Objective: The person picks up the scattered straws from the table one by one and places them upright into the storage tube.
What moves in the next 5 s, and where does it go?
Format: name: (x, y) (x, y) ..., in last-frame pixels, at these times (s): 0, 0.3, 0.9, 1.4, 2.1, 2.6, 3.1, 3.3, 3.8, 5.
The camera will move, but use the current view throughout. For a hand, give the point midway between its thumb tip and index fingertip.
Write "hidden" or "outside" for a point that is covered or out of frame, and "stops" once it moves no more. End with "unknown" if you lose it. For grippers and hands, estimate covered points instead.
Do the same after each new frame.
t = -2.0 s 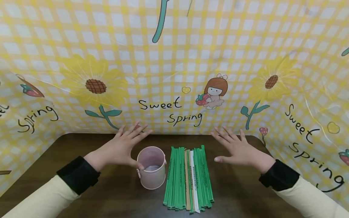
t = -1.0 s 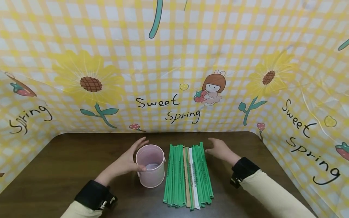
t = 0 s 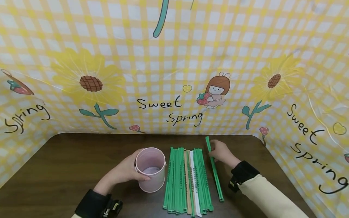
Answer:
green wrapped straw: (214, 169) (209, 131) (164, 139) (162, 146) (150, 146) stops
green wrapped straw: hidden hidden hidden hidden (207, 180) (207, 180) (211, 179) (214, 175) (205, 127) (163, 146)
right hand: (204, 145) (206, 115) (164, 123) (159, 135) (175, 140) (198, 158) (198, 157) (201, 152) (203, 110) (161, 133)

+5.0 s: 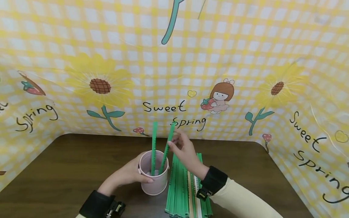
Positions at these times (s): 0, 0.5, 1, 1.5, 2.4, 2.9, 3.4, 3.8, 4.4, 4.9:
green wrapped straw: (167, 148) (162, 151) (157, 151) stops
green wrapped straw: hidden hidden hidden (206, 184) (207, 184) (212, 181) (213, 158) (199, 117) (174, 139) (168, 145)
right hand: (165, 136) (158, 141) (156, 141) (194, 150) (197, 163) (199, 161) (203, 140) (198, 108) (173, 128) (164, 134)

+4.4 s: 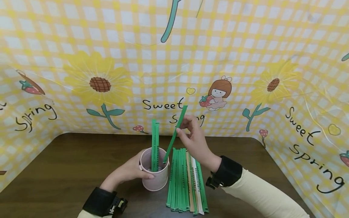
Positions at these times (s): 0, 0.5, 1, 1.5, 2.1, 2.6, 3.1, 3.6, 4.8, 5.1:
green wrapped straw: (174, 135) (168, 142) (161, 146) (159, 147) (159, 147) (159, 147) (159, 147) (159, 147) hidden hidden
green wrapped straw: hidden hidden hidden hidden (202, 180) (203, 181) (209, 177) (200, 128) (164, 143) (161, 145)
right hand: (173, 125) (165, 131) (157, 137) (159, 138) (192, 155) (193, 157) (196, 154) (200, 110) (161, 130) (157, 133)

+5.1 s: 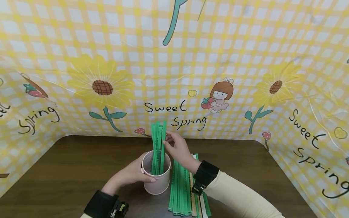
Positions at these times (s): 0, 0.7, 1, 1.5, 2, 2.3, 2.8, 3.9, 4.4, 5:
green wrapped straw: (205, 185) (205, 185) (205, 185) (205, 185) (206, 185) (210, 181) (194, 123) (164, 149) stops
white wrapped straw: (200, 186) (200, 186) (200, 186) (200, 186) (200, 186) (200, 186) (200, 186) (200, 186) (203, 186) (206, 158)
right hand: (159, 136) (159, 140) (168, 137) (193, 154) (194, 162) (197, 159) (193, 113) (180, 143) (191, 161) (194, 138)

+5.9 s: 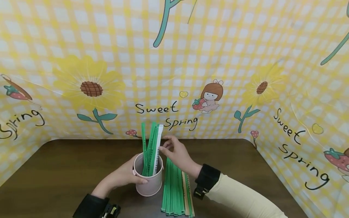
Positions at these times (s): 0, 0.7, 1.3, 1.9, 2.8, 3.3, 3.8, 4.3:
brown paper wrapped straw: (187, 183) (187, 183) (200, 182) (191, 147) (161, 146) (158, 149) stops
right hand: (158, 142) (180, 162) (185, 163) (184, 125) (158, 133) (155, 138) (172, 145) (180, 157)

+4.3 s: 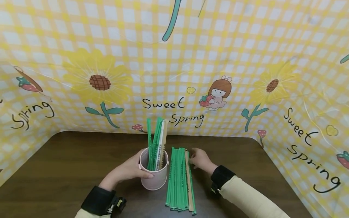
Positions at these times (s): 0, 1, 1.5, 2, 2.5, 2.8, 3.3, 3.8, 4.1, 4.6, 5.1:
green wrapped straw: (191, 182) (206, 179) (194, 123) (173, 137) (164, 145) stops
brown paper wrapped straw: (189, 180) (189, 180) (189, 180) (189, 180) (189, 180) (189, 180) (189, 180) (191, 179) (199, 178) (201, 164) (186, 125)
right hand: (185, 154) (191, 152) (196, 107) (175, 117) (162, 131) (160, 132) (180, 152) (182, 156) (186, 156) (189, 141) (186, 104)

